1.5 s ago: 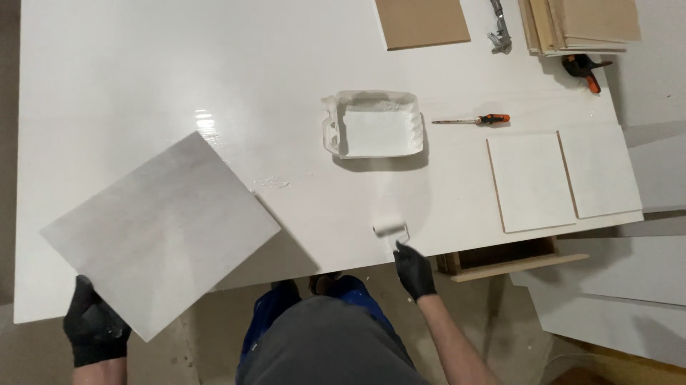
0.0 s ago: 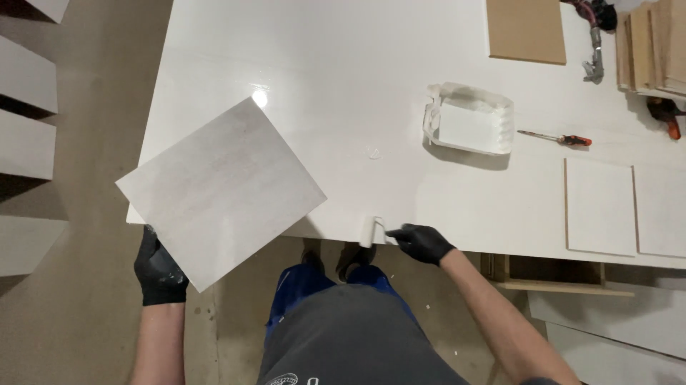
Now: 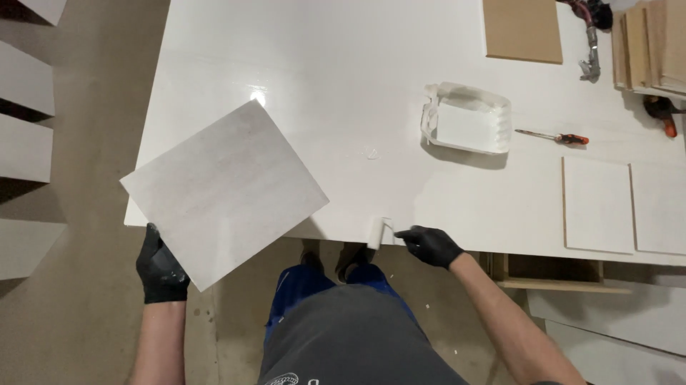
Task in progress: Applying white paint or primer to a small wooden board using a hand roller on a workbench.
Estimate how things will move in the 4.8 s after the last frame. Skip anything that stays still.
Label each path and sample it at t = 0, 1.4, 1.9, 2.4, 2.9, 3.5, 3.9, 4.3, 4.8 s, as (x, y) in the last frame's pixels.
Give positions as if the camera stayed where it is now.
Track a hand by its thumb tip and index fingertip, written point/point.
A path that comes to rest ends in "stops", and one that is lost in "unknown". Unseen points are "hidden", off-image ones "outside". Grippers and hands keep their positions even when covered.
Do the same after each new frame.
white painted wooden board: (225, 194) (389, 203) (393, 202) stops
small paint roller: (385, 235) (489, 143) (463, 122) (452, 164) (402, 187) (382, 185) (400, 184) (429, 182) (390, 168)
left hand: (152, 217)/(167, 200) (340, 191)/(340, 187) (338, 176)/(348, 188) (346, 171)/(353, 185) (344, 171)/(353, 184) (340, 173)/(347, 183) (343, 171)/(347, 182) stops
right hand: (405, 242)/(400, 232) (492, 165)/(491, 157) (465, 133)/(463, 127) (467, 184)/(466, 174) (424, 191)/(418, 186) (403, 194)/(399, 187) (415, 194)/(411, 189) (445, 186)/(439, 182) (402, 167)/(398, 163)

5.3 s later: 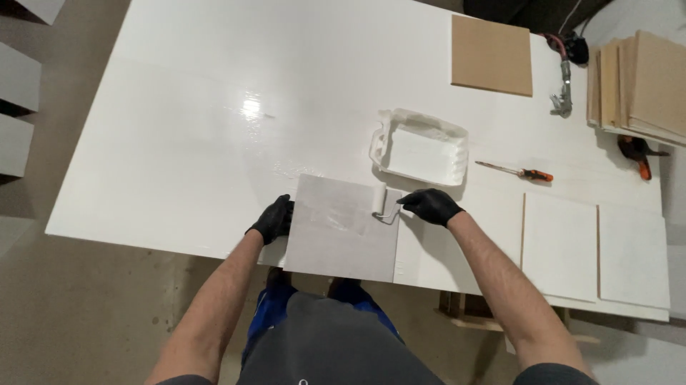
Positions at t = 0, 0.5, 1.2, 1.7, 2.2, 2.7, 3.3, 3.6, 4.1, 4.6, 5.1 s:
small paint roller: (385, 205) (399, 212) (387, 201) (403, 217) (319, 204) (333, 215) (366, 229) (313, 222) (303, 226) (357, 239) (395, 261)
left hand: (288, 190)/(296, 201) (287, 191)/(293, 202) (285, 193)/(292, 200) (289, 193)/(294, 202) (290, 191)/(298, 204) (291, 192)/(298, 204) (285, 190)/(292, 209) (283, 188)/(290, 210) (286, 189)/(286, 210) (285, 189)/(289, 209) (285, 189)/(293, 208)
right hand: (399, 208)/(396, 202) (420, 216)/(413, 211) (411, 206)/(402, 200) (430, 222)/(418, 214) (339, 210)/(335, 204) (352, 220)/(348, 215) (388, 235)/(382, 228) (332, 227)/(329, 222) (325, 231)/(320, 225) (378, 244)/(371, 238) (418, 270)/(410, 263)

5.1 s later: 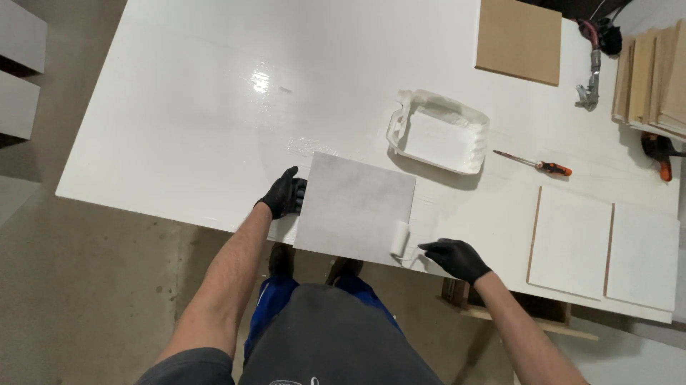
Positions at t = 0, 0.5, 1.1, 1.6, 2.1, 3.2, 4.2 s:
white painted wooden board: (357, 209) (356, 210) (357, 210) (356, 210) (358, 208) (384, 225) (360, 208)
small paint roller: (405, 245) (358, 242) (329, 246) (331, 248) (404, 242) (394, 156) (463, 231)
left hand: (298, 167)/(306, 186) (299, 168)/(303, 188) (301, 167)/(303, 187) (301, 167)/(300, 187) (303, 175)/(318, 183) (346, 182)/(370, 181) (304, 169)/(324, 176)
right hand: (428, 255)/(421, 248) (376, 251)/(371, 244) (349, 259)/(346, 248) (357, 261)/(352, 250) (417, 262)/(416, 255) (375, 189)/(384, 199) (428, 256)/(414, 259)

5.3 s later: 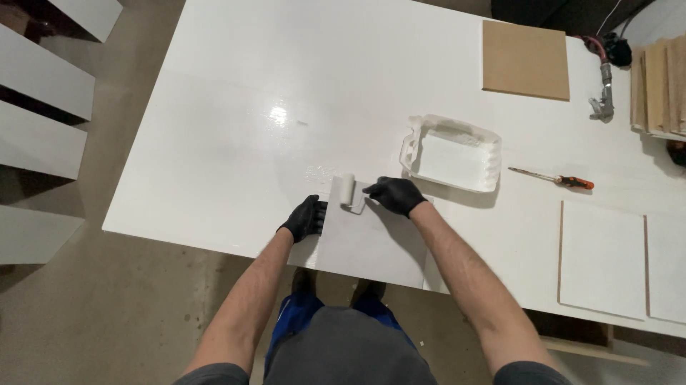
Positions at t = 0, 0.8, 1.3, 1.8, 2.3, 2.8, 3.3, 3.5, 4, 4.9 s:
small paint roller: (353, 196) (373, 241) (408, 279) (415, 280) (422, 213) (420, 278) (424, 284) (432, 233) (416, 208) (469, 235)
right hand: (368, 196)/(367, 192) (394, 246)/(390, 241) (424, 285)/(425, 280) (432, 288)/(425, 279) (424, 232)/(426, 220) (421, 303)/(423, 289) (432, 310)/(430, 294) (448, 252)/(448, 242) (435, 213)/(436, 207) (497, 237)/(496, 228)

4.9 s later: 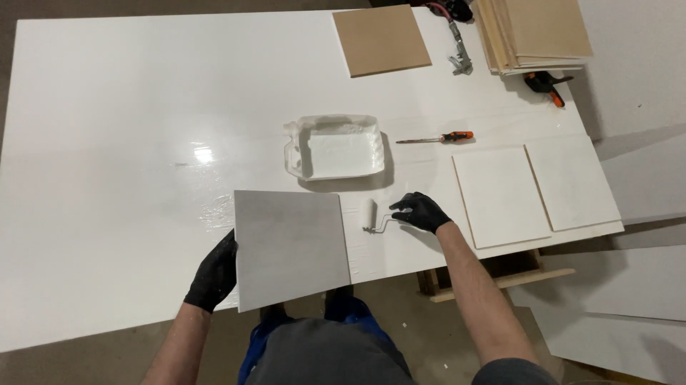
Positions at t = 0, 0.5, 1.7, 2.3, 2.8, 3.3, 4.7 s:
white painted wooden board: (292, 246) (329, 243) (323, 235) (311, 241) outside outside outside
left hand: (225, 245)/(239, 232) (273, 238)/(280, 217) (303, 182)/(318, 170) (310, 170)/(322, 181) (466, 341)/(468, 354) outside outside
right hand: (395, 214)/(393, 207) (421, 213)/(404, 212) (341, 300)/(333, 290) (336, 311)/(331, 298) outside outside outside

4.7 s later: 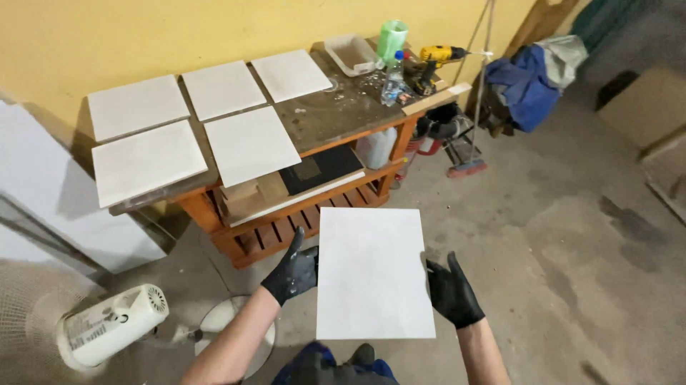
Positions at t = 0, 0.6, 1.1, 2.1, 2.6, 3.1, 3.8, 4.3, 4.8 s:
white painted wooden board: (374, 272) (347, 121) (334, 110) (330, 79) hidden hidden hidden hidden hidden
left hand: (299, 228)/(339, 242) (306, 97)/(302, 123) (301, 82)/(295, 113) (291, 237)/(272, 243) outside outside outside unknown
right hand: (443, 251)/(414, 259) (376, 100)/(375, 122) (361, 99)/(356, 106) (311, 192)/(297, 223) outside outside outside outside unknown

